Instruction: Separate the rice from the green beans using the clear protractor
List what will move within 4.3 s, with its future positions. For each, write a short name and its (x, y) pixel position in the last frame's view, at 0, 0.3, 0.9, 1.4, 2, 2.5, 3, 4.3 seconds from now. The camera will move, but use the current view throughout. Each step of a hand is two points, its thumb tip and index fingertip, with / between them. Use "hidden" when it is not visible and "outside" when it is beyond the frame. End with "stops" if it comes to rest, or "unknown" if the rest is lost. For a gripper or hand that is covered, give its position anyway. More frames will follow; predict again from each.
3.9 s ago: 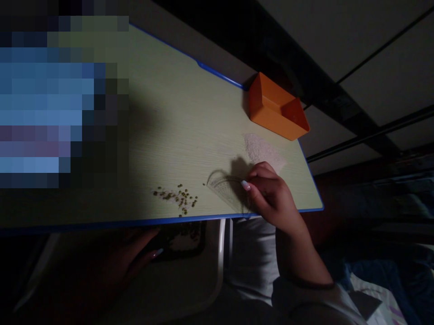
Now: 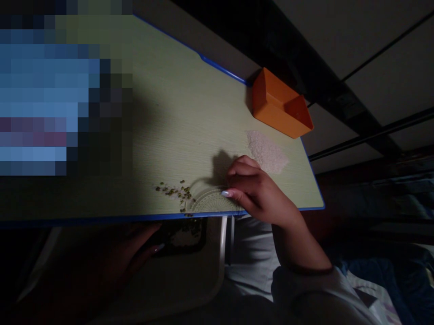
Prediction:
clear plastic protractor: (214, 202) (214, 205) (223, 194) (213, 200) (225, 187) (225, 199) stops
right hand: (220, 193)/(235, 205) (221, 196)/(234, 207) (233, 185)/(242, 198) (223, 193)/(232, 205) (239, 178)/(246, 197) (239, 192)/(248, 214) (239, 192)/(246, 213) (235, 189)/(246, 208)

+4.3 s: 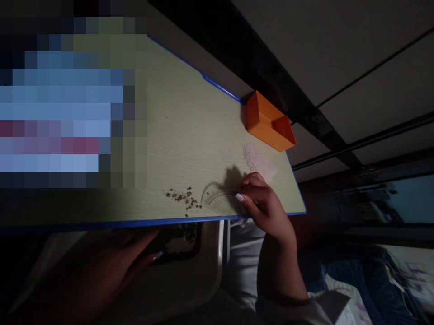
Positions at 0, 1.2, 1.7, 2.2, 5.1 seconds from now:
clear plastic protractor: (226, 203) (220, 208) (217, 208) (223, 201) (219, 205)
right hand: (235, 195)/(244, 212) (232, 202)/(242, 217) (229, 201)/(239, 217) (235, 193)/(241, 207) (227, 197)/(236, 209)

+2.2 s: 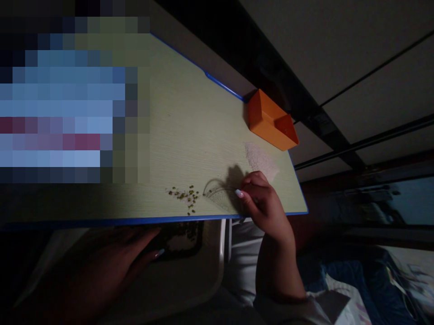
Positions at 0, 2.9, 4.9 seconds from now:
right hand: (238, 191)/(243, 206) (229, 196)/(238, 208) (233, 189)/(240, 205)

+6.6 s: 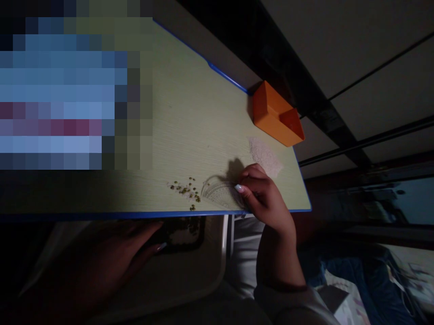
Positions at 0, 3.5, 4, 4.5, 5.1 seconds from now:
clear plastic protractor: (224, 196) (207, 197) (211, 204) (214, 199) (233, 189)
right hand: (236, 187)/(245, 204) (217, 186)/(228, 201) (221, 194)/(235, 208) (228, 195)/(240, 212) (248, 184)/(253, 201)

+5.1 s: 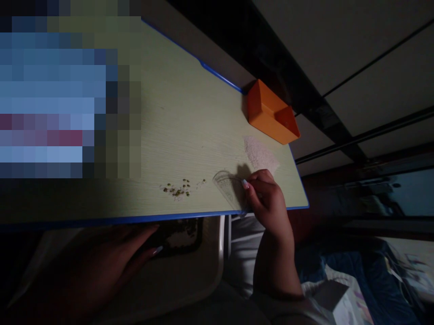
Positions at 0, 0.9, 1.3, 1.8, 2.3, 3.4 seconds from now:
clear plastic protractor: (229, 190) (221, 192) (225, 188) (210, 183) (213, 192) (211, 198)
right hand: (244, 183)/(249, 201) (236, 189)/(240, 209) (241, 182)/(244, 202) (224, 173)/(229, 190) (227, 183)/(236, 200) (225, 190)/(235, 207)

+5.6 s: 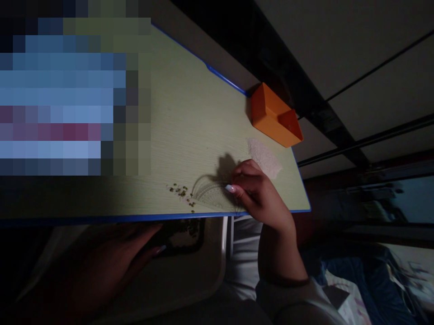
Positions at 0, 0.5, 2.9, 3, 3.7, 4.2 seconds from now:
clear plastic protractor: (216, 196) (212, 200) (232, 182) (233, 181) (198, 172) (201, 184)
right hand: (227, 187)/(236, 203) (223, 190)/(233, 206) (245, 174)/(248, 190) (246, 173)/(249, 188) (212, 161)/(215, 174) (214, 172)/(218, 186)

